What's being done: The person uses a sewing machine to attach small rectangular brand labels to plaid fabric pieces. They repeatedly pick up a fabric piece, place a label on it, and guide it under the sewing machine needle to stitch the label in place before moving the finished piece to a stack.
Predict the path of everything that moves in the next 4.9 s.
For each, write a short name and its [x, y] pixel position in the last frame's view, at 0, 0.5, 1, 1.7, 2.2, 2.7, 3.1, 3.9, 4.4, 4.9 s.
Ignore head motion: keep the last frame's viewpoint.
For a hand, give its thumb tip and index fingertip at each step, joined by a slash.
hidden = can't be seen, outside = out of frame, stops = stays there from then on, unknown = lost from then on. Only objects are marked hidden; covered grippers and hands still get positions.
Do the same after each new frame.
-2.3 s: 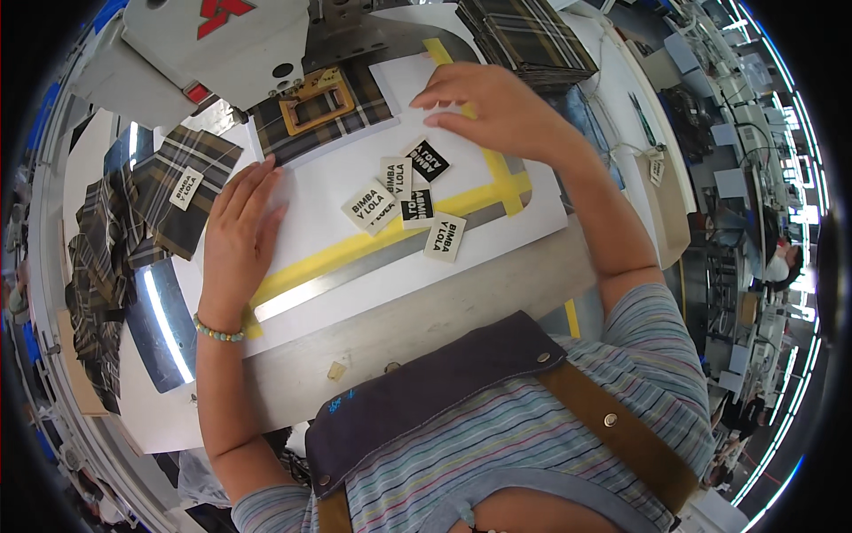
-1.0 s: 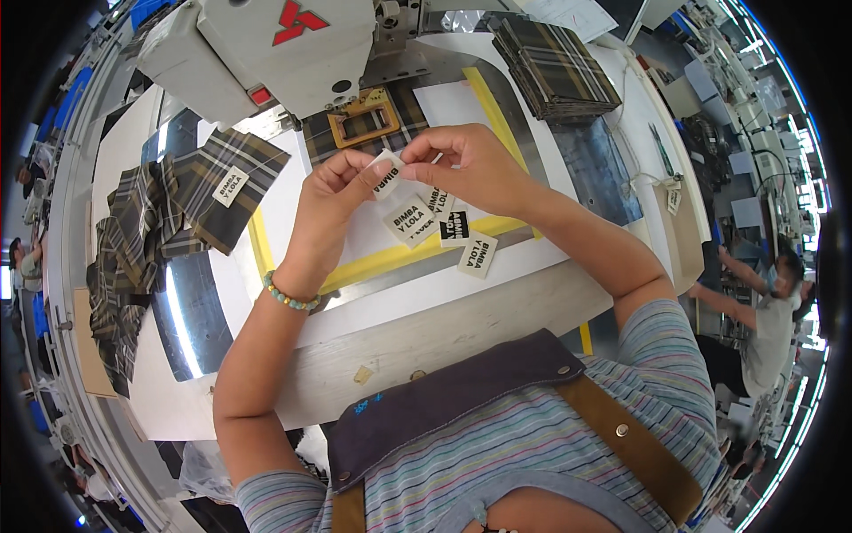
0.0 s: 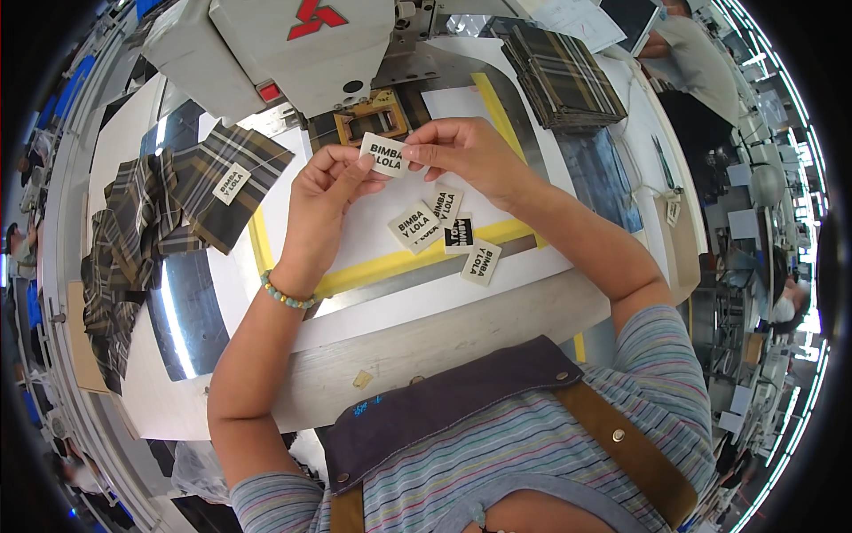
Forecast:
Bimba y Lola label: [385, 156] [385, 124] [371, 123] [372, 125] [369, 126] [368, 127] [367, 125] [370, 124] [369, 127] [362, 132]
left hand: [363, 159]/[369, 159] [350, 167]/[347, 148] [373, 181]/[370, 139] [366, 178]/[357, 137] [366, 176]/[353, 132] [346, 166]/[343, 140] [363, 173]/[357, 132] [364, 175]/[358, 133] [357, 179]/[353, 139] [342, 170]/[337, 146]
right hand: [404, 152]/[399, 155] [395, 112]/[392, 109] [380, 112]/[380, 106] [384, 114]/[382, 109] [381, 115]/[381, 110] [382, 113]/[379, 108] [380, 115]/[379, 109] [412, 128]/[396, 124] [400, 134]/[379, 127] [388, 145]/[363, 137]

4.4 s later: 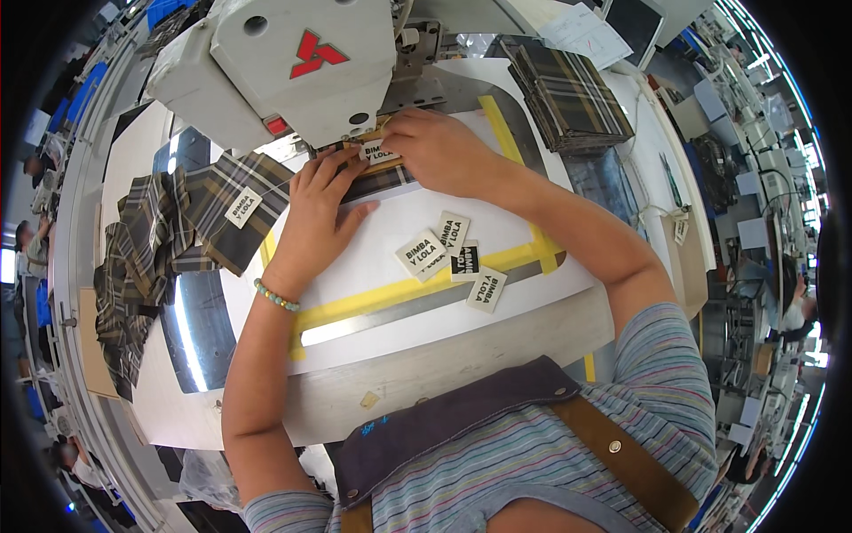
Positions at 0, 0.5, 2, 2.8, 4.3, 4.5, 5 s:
plaid fabric piece: [381, 168] [381, 168] [358, 165] [371, 152] [366, 160] [367, 161] [361, 152]
Bimba y Lola label: [379, 152] [372, 156] [382, 145] [380, 135] [358, 158] [360, 157] [354, 153]
left hand: [368, 205]/[363, 165] [352, 196]/[347, 171] unknown
right hand: [409, 159]/[389, 152] [398, 170]/[373, 161] [411, 160]/[389, 154] [401, 153]/[377, 145] [463, 135]/[451, 128] stops

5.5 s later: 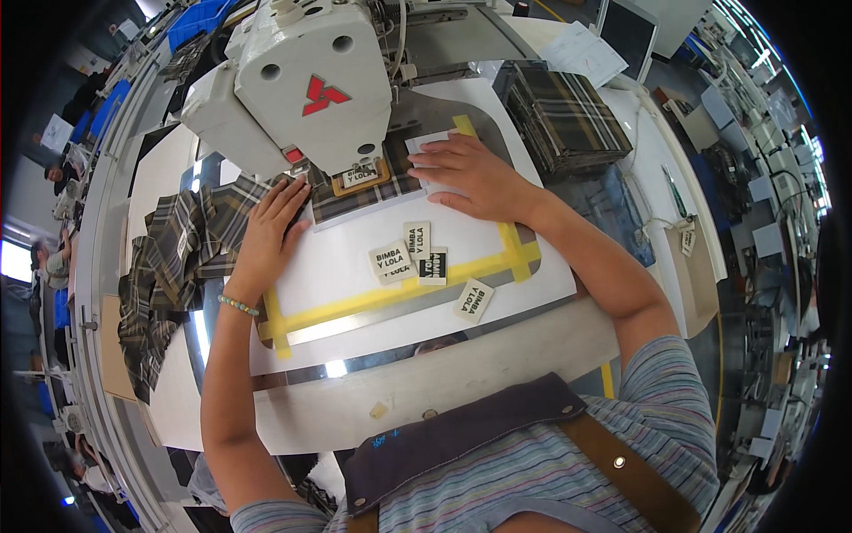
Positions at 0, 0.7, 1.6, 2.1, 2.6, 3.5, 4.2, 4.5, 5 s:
plaid fabric piece: [362, 181] [388, 181] [293, 209] [287, 203] [281, 215] stops
Bimba y Lola label: [359, 173] [359, 173] [296, 211] [287, 210] [280, 224] stops
Bimba y Lola label: [473, 300] [473, 300] [473, 300] [482, 308] [448, 267] [446, 258] stops
plaid fabric piece: hidden hidden hidden hidden hidden [554, 109] [559, 108] [559, 102] [529, 69]
plaid fabric piece with label: [246, 217] [246, 217] [254, 258] [219, 234] [231, 246] stops
left hand: [306, 223]/[304, 188] [346, 218]/[340, 192] [246, 273]/[240, 265] [290, 237]/[259, 192] [414, 299]/[405, 224] [444, 288]/[457, 247] [418, 274]/[431, 243] stops
right hand: [433, 198]/[417, 174] [445, 190]/[440, 171] [483, 222]/[479, 210] [501, 326]/[460, 253] [464, 273]/[444, 221] [585, 139]/[580, 126] [578, 134]/[580, 133] [577, 118]/[583, 119] [528, 98]/[526, 97]

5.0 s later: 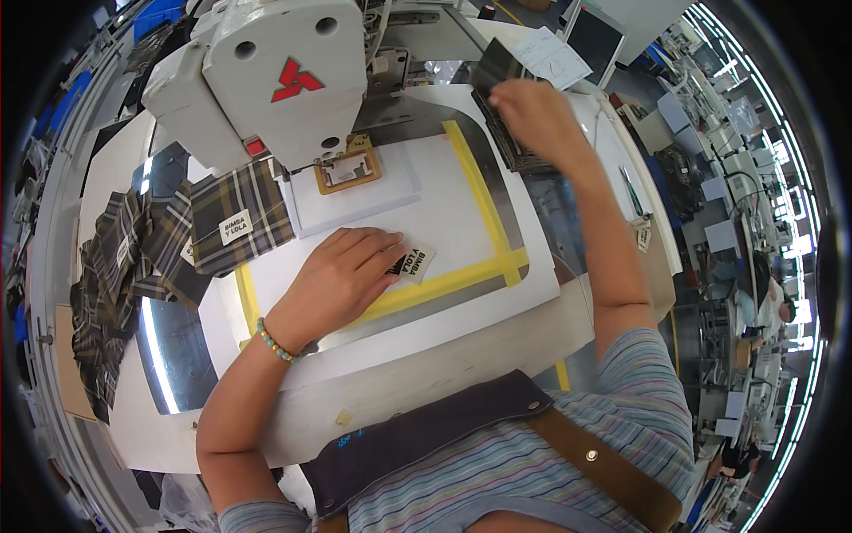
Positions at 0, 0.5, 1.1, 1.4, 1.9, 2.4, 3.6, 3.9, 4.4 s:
plaid fabric piece: [499, 72] [436, 144] [439, 150] stops
small white backing sheet: hidden hidden hidden hidden [397, 235] [348, 208] [352, 200] [349, 193] [349, 174]
left hand: [388, 281]/[401, 250] [339, 227]/[347, 209] [311, 193]/[320, 188] [320, 197]/[328, 192] [331, 204]/[340, 196] [346, 214]/[347, 210] [347, 239]/[350, 224] [344, 241]/[343, 215] [355, 253]/[348, 227]
right hand: [497, 100]/[494, 99] [416, 195]/[416, 185] [413, 276]/[390, 253] [416, 271]/[407, 251] [394, 255]/[392, 252] [374, 210]/[373, 214] [388, 218]/[389, 220] [379, 217]/[376, 208] [374, 230]/[368, 189]

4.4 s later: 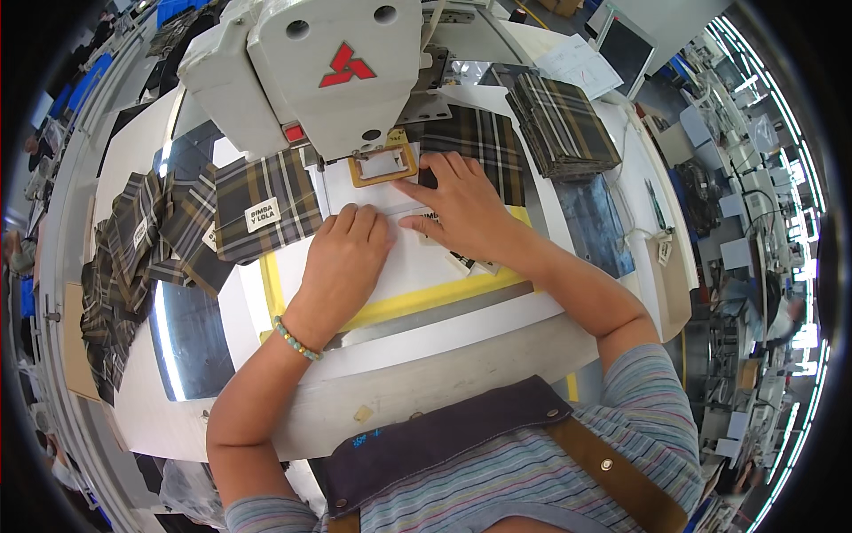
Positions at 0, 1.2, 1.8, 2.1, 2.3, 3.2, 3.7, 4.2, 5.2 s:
plaid fabric piece: [473, 149] [473, 149] [473, 149] [473, 149] [473, 149] [453, 147] [456, 145] [446, 152] [382, 178]
left hand: [384, 249]/[379, 222] [397, 244]/[386, 194] [403, 243]/[384, 183] [411, 247]/[384, 180] [411, 245]/[383, 180] [359, 237]/[372, 208] [412, 212]/[416, 197] [397, 215]/[407, 201] [331, 259]/[335, 226]
right hand: [405, 227]/[401, 186] [396, 225]/[402, 180] [393, 227]/[397, 185] [395, 226]/[397, 184] [417, 225]/[412, 181] [447, 196]/[440, 185] [466, 178]/[463, 173] [470, 198]/[462, 189] [454, 217]/[437, 185]

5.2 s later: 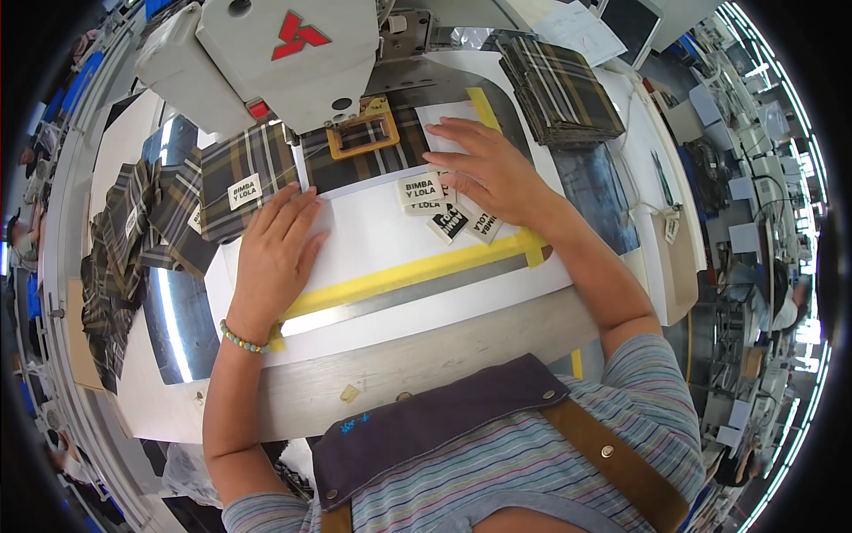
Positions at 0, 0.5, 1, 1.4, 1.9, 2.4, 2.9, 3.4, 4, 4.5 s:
Bimba y Lola label: [486, 224] [486, 224] [486, 224] [486, 224] [486, 224] [486, 224] [478, 210] [375, 175] [383, 186] [376, 171]
left hand: [314, 235]/[316, 201] [312, 236]/[314, 209] [310, 237]/[317, 200] [309, 237]/[312, 201] [307, 237]/[312, 202] [302, 235]/[313, 204] [352, 233]/[354, 215] [384, 190]/[388, 187] [360, 177]/[358, 176] [354, 173]/[351, 162]
right hand: [441, 187]/[424, 154] [445, 189]/[427, 160] [437, 206]/[423, 162] [431, 208]/[426, 164] [575, 125]/[571, 115] [498, 197]/[496, 180] [491, 198]/[495, 189] [418, 152]/[413, 142] [392, 157]/[391, 158] [390, 171]/[391, 169]

